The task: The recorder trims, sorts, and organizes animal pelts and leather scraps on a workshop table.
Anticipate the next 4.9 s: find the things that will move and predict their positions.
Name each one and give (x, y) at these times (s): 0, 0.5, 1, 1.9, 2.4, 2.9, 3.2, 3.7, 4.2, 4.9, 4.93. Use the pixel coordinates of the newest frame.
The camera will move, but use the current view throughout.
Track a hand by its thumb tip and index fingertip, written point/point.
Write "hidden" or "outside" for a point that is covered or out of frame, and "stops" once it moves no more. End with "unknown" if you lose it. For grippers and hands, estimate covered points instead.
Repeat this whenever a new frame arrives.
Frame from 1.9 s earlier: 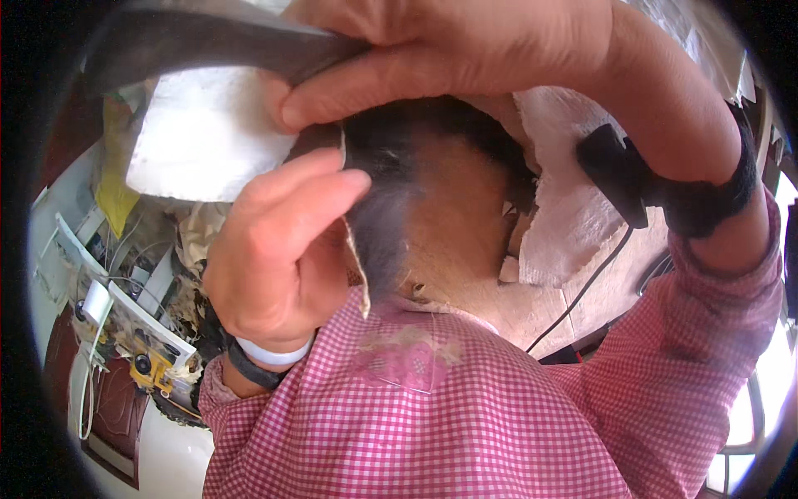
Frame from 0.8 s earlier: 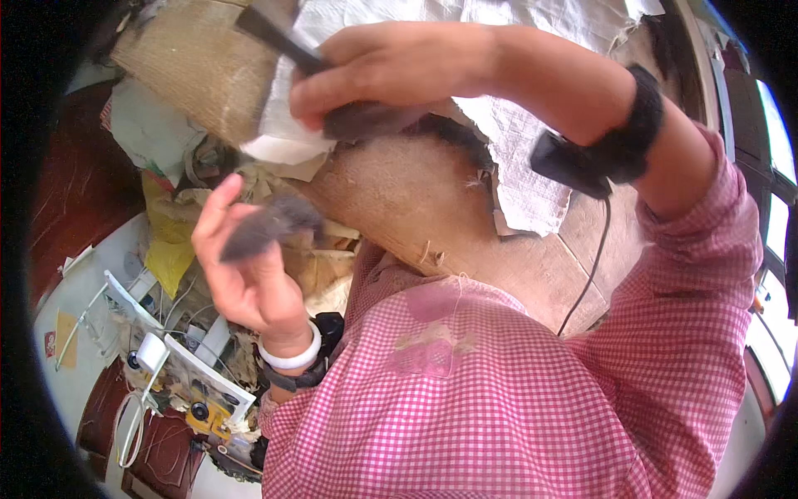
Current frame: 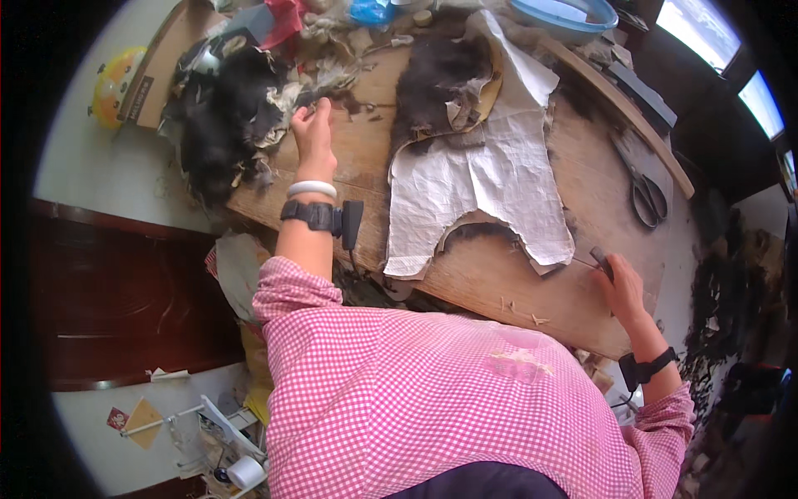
small dark fur offcut: (327, 105) (358, 112) (358, 112) hidden hidden hidden hidden hidden hidden hidden hidden
white and yellow pattern sheet: (480, 162) (480, 162) (491, 157) (459, 149) stops
large dark pelt with tan backing: (439, 87) (439, 87) (444, 82) (479, 227) stops
black-handled scissors with rusty blades: hidden hidden hidden (444, 88) (444, 88) (443, 89) (406, 80) (304, 127) (313, 124) stops
small round gray stone: hidden hidden hidden (453, 101) (453, 101) (453, 101) (453, 101) (453, 101) (453, 101) (354, 133) (349, 141)
left hand: (328, 101)/(323, 106) (412, 239)/(416, 197) (430, 165)/(438, 143) (385, 129)/(375, 116) (434, 113)/(431, 90) (429, 105)/(427, 97) (389, 97)/(387, 91) (303, 148)/(299, 150) (441, 100)/(444, 80) (361, 140)/(355, 125) (357, 146)/(352, 131)
right hand: (597, 277)/(606, 264) (603, 263)/(608, 245) unknown

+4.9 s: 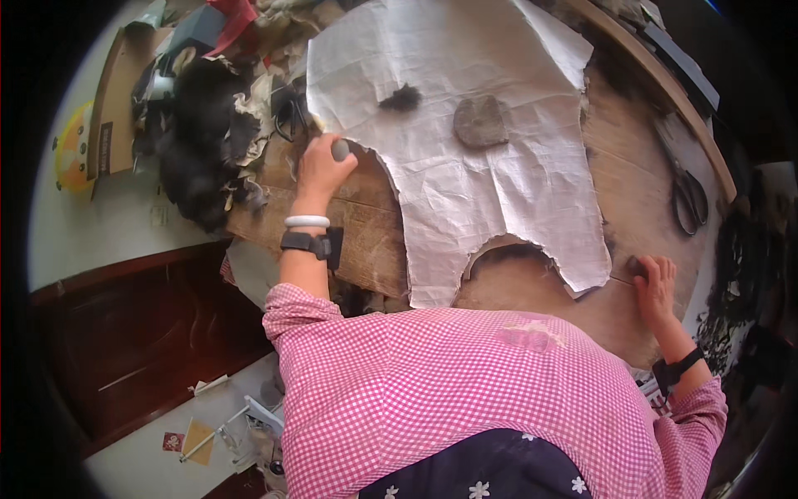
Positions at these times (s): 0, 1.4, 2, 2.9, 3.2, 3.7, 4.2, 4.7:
flared metal fur knife: (637, 267) (633, 265) (627, 268) (635, 252) (636, 247) (639, 260) (643, 276) (646, 294)
white and yellow pattern sheet: (465, 143) (465, 143) (465, 143) (473, 129) (460, 139) (508, 130) (443, 160) (439, 151)
small round gray stone: (339, 150) (334, 167) stops
flat gray-brown stone: (480, 121) (490, 122) (632, 175) (619, 181) stops
left hand: (350, 151)/(340, 133) (498, 144)/(495, 96) (623, 201)/(644, 164) (445, 254)/(401, 224) (435, 238)/(423, 206) (489, 249)/(478, 205) (401, 292)/(365, 277) (506, 307)/(481, 261)
right hand: (639, 280)/(643, 259) (636, 277)/(641, 258) (630, 280)/(636, 260) (636, 265)/(641, 247) (639, 258)/(642, 238) (589, 284)/(593, 249) (577, 227)/(574, 189) (548, 114)/(542, 105)

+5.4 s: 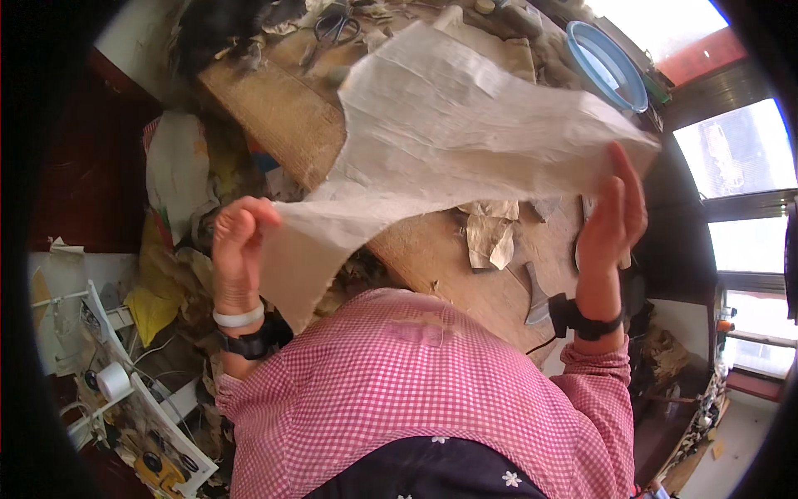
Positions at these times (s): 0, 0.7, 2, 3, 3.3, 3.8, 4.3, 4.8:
white and yellow pattern sheet: (455, 143) (402, 162) outside outside stops
large dark pelt with tan backing: (490, 225) (490, 225) (490, 225) (456, 121) (471, 102) (431, 104) (448, 104) (487, 146)
left hand: (247, 214)/(271, 222) (254, 214)/(248, 205) outside (429, 215)/(430, 214) (396, 156)/(412, 162) (288, 124)/(297, 113) (275, 117)/(284, 106) (314, 157)/(324, 150)
right hand: (613, 176)/(613, 148) (466, 153)/(461, 107) (536, 208)/(543, 181) (496, 174)/(501, 146) (422, 185)/(433, 138) (503, 143)/(519, 138) (543, 151)/(543, 146) (628, 224)/(620, 209)

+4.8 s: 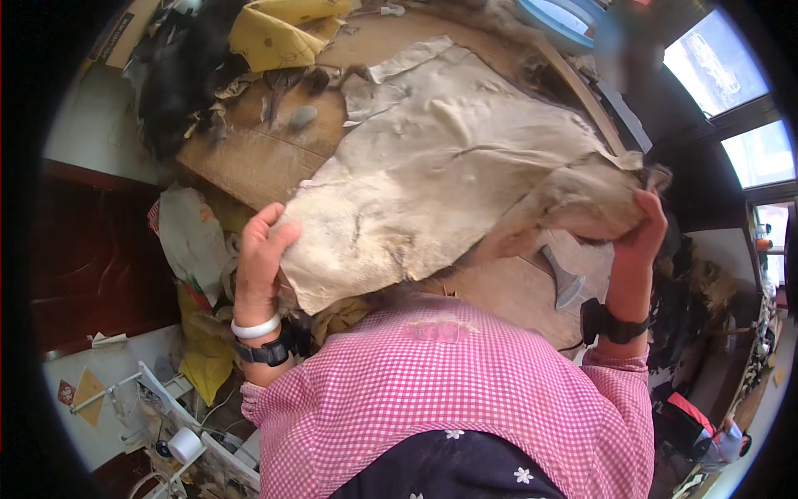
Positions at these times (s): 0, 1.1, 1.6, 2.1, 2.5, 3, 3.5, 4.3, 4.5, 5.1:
large dark pelt with tan backing: (449, 168) (423, 142) (410, 156) (412, 173) (415, 170) (425, 165) (395, 161) (458, 133) (456, 130) (264, 56)
left hand: (292, 224)/(301, 211) (334, 230)/(322, 214) (295, 218)/(295, 226) (327, 273)/(305, 236) (339, 289)/(336, 279) (315, 281)/(322, 272) (234, 208)/(246, 191) (421, 147)/(412, 146) (434, 147)/(428, 143) (342, 10)/(365, 17)
right hand: (640, 190)/(628, 174) (509, 171)/(496, 147) (516, 163)/(501, 144) (514, 138)/(511, 134) (511, 138)/(507, 133) (508, 151)/(504, 143) (493, 234)/(483, 216) (489, 286)/(466, 257) (491, 299)/(469, 266) (469, 311)/(479, 245)

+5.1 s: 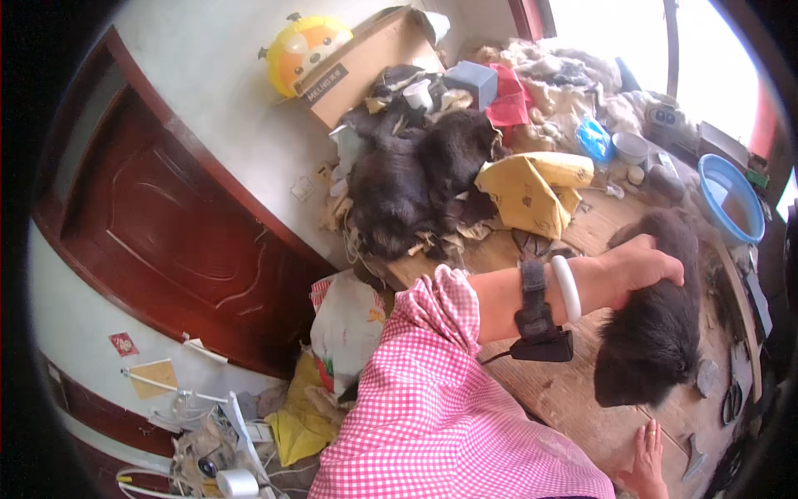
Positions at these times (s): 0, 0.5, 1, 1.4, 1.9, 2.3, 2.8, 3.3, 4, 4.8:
white and yellow pattern sheet: (534, 190) (534, 190) (534, 190) (534, 190) (534, 190) (534, 190) (534, 190) (534, 190) (596, 249) (564, 129)
large dark pelt with tan backing: (651, 312) (531, 50) (390, 91) stops
dark brown fur pelt: (456, 150) (456, 150) (456, 150) (461, 147) (426, 107) (474, 137) (628, 359) stops
left hand: (679, 275)/(667, 263) (480, 19)/(486, 18) (432, 123)/(422, 123) (452, 171)/(442, 169) (395, 77)/(389, 74) (406, 32)/(428, 25) (592, 306)/(611, 281) (527, 184)/(504, 144) (579, 238)/(587, 229) (518, 98)/(504, 93)
right hand: (619, 479)/(645, 429) (615, 485)/(646, 435) (616, 488)/(648, 437) (618, 488)/(649, 434) (617, 487)/(649, 433) (618, 484)/(646, 432) (615, 477)/(642, 431) (614, 483)/(640, 439) (621, 484)/(646, 440) (618, 495)/(644, 453)

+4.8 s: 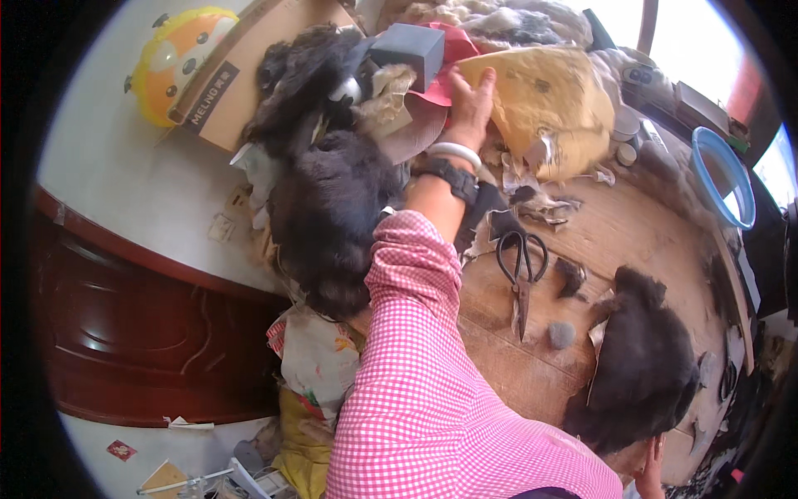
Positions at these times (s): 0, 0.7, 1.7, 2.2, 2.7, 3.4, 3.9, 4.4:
white and yellow pattern sheet: (546, 106) (536, 112) (536, 112) (536, 112) (536, 112) (536, 112) (536, 112) (547, 123)
crumpled tan leather scrap: (385, 99) (394, 86) (435, 137) (475, 181) (475, 181) (475, 181) (475, 181) hidden
left hand: (492, 73)/(468, 64) (389, 121)/(382, 110) (408, 122)/(386, 124) (436, 146)/(415, 134) (380, 123)/(387, 115) (411, 127)/(409, 122) (470, 149)/(463, 140) (499, 132)/(483, 108)
right hand: (635, 475)/(654, 438) (636, 475)/(655, 444) (631, 475)/(655, 444) (631, 474)/(654, 444) (632, 475)/(652, 444) (638, 459)/(657, 434) (629, 476)/(651, 441) (625, 480)/(646, 443)

